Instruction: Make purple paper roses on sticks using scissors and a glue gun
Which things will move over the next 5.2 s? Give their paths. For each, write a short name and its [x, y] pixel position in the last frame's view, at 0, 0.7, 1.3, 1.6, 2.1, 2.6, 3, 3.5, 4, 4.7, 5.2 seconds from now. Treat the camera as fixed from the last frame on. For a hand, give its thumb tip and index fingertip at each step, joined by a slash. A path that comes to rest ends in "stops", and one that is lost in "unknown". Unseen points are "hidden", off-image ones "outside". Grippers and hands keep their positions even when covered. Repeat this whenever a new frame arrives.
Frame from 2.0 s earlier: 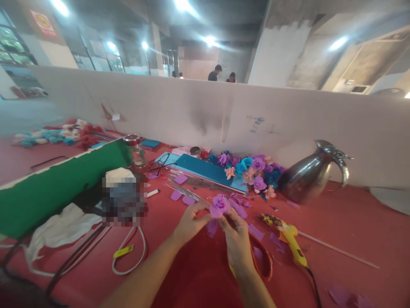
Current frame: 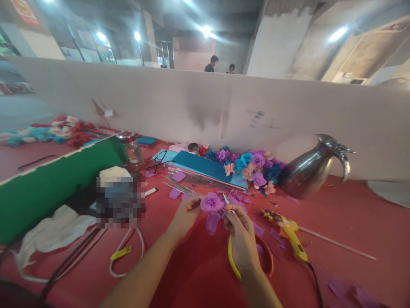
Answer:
purple paper rose on a stick: [211, 203] [189, 180] [178, 180] [178, 181] [185, 184] [189, 186] [188, 187] [178, 180] [179, 182] [183, 186] [182, 185]
left hand: [212, 206]/[213, 203] [192, 190]/[191, 195] [175, 196]/[175, 194] [173, 197]/[175, 198] [180, 198]/[183, 196] [184, 199]/[185, 200] [183, 198]/[184, 199] [175, 197]/[178, 196] [176, 199]/[181, 195] [181, 201]/[184, 199] [183, 201]/[183, 199]
right hand: [227, 212]/[226, 212] [216, 218]/[216, 218] unknown

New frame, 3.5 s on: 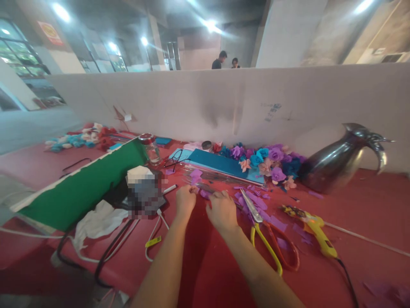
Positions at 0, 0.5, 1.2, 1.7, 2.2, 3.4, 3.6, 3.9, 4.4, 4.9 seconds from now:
purple paper rose on a stick: [195, 176] [197, 178] [201, 181] [200, 181] [207, 178] [222, 181] [218, 179] [209, 179] [202, 181] [205, 182]
yellow hot glue gun: [315, 227] [315, 227] [315, 227] [315, 227] [315, 227] [315, 227] [315, 227] [315, 227] [318, 213] [254, 208]
purple paper petal: [204, 193] [204, 193] [205, 193] [204, 192] [216, 196] [243, 194] [235, 197] [230, 199] [219, 204] [212, 208]
left hand: [194, 192]/[197, 191] [196, 194]/[200, 190] [200, 195]/[203, 193] [202, 196]/[202, 194] [215, 185]/[219, 190] [222, 189]/[223, 198] [225, 191]/[226, 194] [226, 194]/[222, 194] [220, 199]/[215, 198] [214, 203]/[211, 202]
right hand: [211, 205]/[208, 204] [214, 198]/[211, 201] [214, 195]/[210, 197] [214, 194]/[211, 192] [220, 198]/[220, 200] [245, 199]/[244, 201] [238, 202]/[236, 201] [261, 205]/[263, 199] [299, 217]/[302, 220] [249, 217]/[254, 219]

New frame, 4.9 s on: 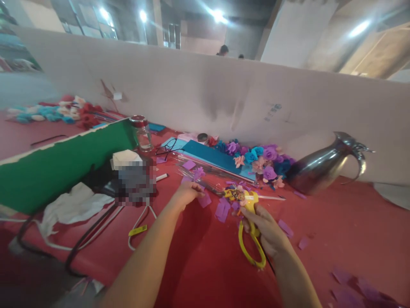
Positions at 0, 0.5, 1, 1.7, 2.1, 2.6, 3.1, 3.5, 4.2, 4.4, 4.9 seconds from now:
purple paper rose on a stick: [199, 174] [202, 176] [205, 179] stops
yellow hot glue gun: [247, 202] [239, 206] [236, 210] [232, 209] [234, 209] [236, 206] [237, 206] [238, 205] [239, 206] [237, 206] [236, 206]
left hand: [206, 196]/[203, 194] [204, 198]/[203, 197] [204, 201]/[203, 199] stops
right hand: [241, 211]/[244, 213] [232, 214]/[232, 208] [230, 214]/[230, 204] [229, 216]/[232, 216] [229, 216]/[233, 214] [231, 212]/[236, 207] [233, 212]/[238, 211] stops

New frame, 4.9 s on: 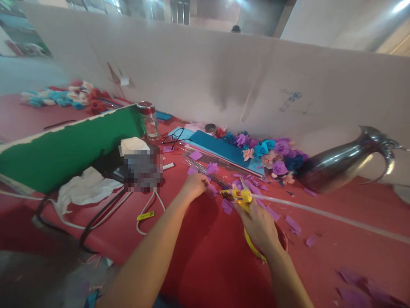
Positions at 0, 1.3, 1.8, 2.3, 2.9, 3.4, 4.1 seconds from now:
purple paper rose on a stick: [212, 169] [211, 169] [211, 169] [212, 168] [221, 167] [236, 183] [234, 170]
yellow hot glue gun: [242, 198] [237, 202] [242, 197] [254, 195] [299, 204] [309, 210] [309, 210]
purple paper petal: [211, 190] [210, 191] [212, 190] [212, 190] [229, 189] [237, 205] [255, 183]
left hand: [208, 193]/[208, 189] [208, 193]/[208, 188] [209, 192]/[208, 189] [208, 193]/[208, 189] [229, 188]/[227, 184] [236, 197]/[232, 196] [238, 182]/[235, 186]
right hand: [240, 204]/[245, 205] [236, 207]/[239, 204] [238, 203]/[243, 205] [250, 199]/[251, 201] [283, 197]/[282, 196] [244, 202]/[236, 202] [263, 181]/[258, 182]

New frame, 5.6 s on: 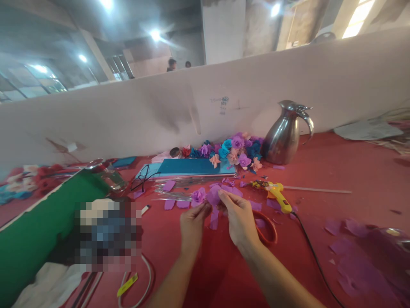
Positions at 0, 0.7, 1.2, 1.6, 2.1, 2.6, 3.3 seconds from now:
purple paper rose on a stick: [199, 197] [203, 200] stops
purple paper petal: [213, 197] [213, 198] [211, 196] [207, 195] [209, 201] [211, 206] [211, 204]
left hand: [211, 207]/[210, 201] [213, 207]/[215, 208] [210, 207]/[212, 214] [208, 208]/[210, 212] [205, 208]/[209, 214] [205, 209]/[208, 219] [205, 208]/[209, 213]
right hand: [219, 192]/[214, 193] [216, 193]/[209, 194] [214, 202]/[208, 199] [207, 205]/[205, 200] [204, 208]/[204, 205] [203, 208]/[202, 208] [208, 205]/[204, 202]

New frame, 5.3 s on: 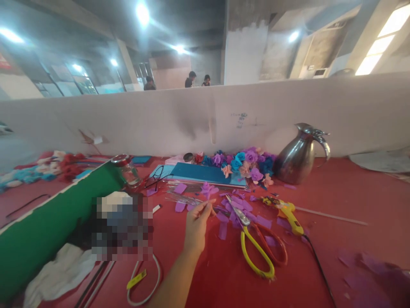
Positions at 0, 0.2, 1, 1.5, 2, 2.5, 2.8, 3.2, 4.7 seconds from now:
purple paper rose on a stick: [209, 190] [209, 190] [222, 198] [225, 199] [225, 201] [226, 200] [224, 199] [216, 195] [215, 196]
yellow hot glue gun: [287, 210] [287, 210] [287, 210] [287, 210] [287, 210] [287, 210] [287, 210] [288, 211] [239, 214]
left hand: [212, 204]/[215, 209] [212, 204]/[215, 211] [223, 213]/[227, 208] [228, 214]/[232, 216] [222, 212]/[224, 205] [225, 212]/[225, 204] [224, 212]/[222, 205] [217, 207]/[213, 202] [210, 208]/[212, 207]

